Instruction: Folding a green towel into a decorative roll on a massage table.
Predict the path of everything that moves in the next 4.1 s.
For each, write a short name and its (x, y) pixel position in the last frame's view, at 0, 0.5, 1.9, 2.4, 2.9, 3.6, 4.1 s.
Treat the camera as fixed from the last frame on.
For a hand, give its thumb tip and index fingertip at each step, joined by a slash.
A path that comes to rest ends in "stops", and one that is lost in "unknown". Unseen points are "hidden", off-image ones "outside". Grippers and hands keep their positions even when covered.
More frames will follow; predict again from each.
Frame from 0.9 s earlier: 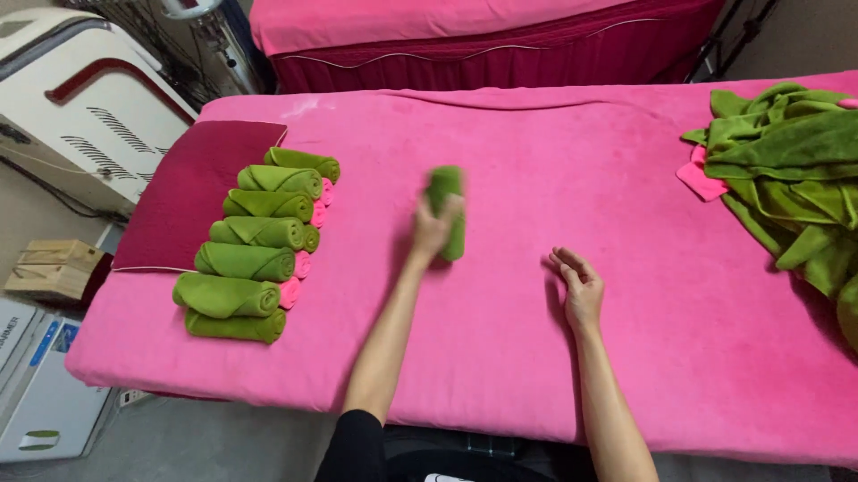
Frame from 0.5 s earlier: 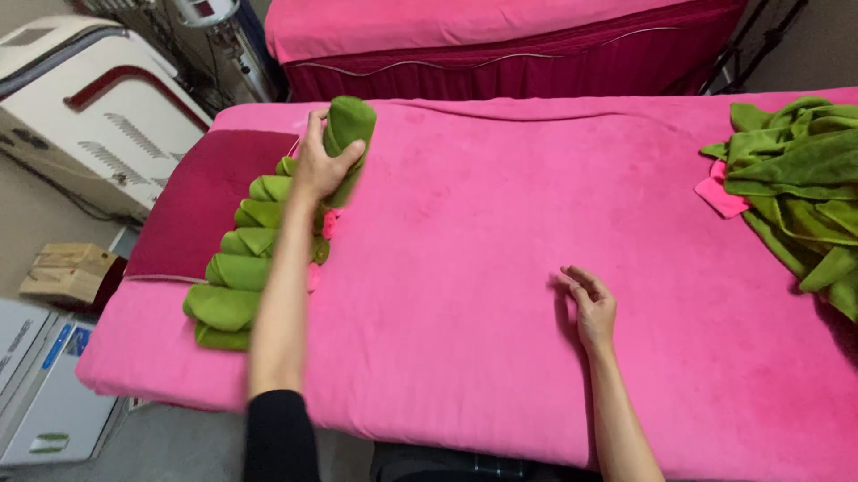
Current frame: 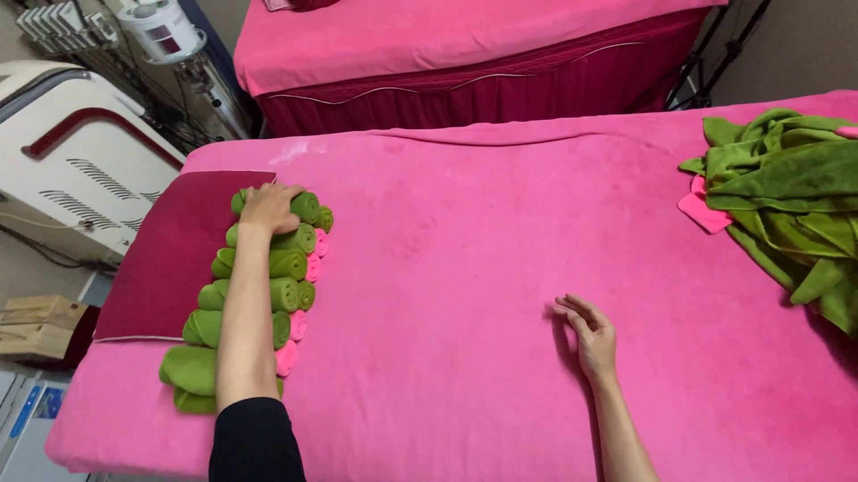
left hand: (297, 216)/(306, 189) (315, 211)/(314, 187) unknown
right hand: (571, 313)/(567, 295) (561, 312)/(561, 297) (723, 336)/(724, 322) (720, 333)/(720, 320) (723, 337)/(721, 325) (727, 342)/(721, 328) (729, 343)/(724, 329)

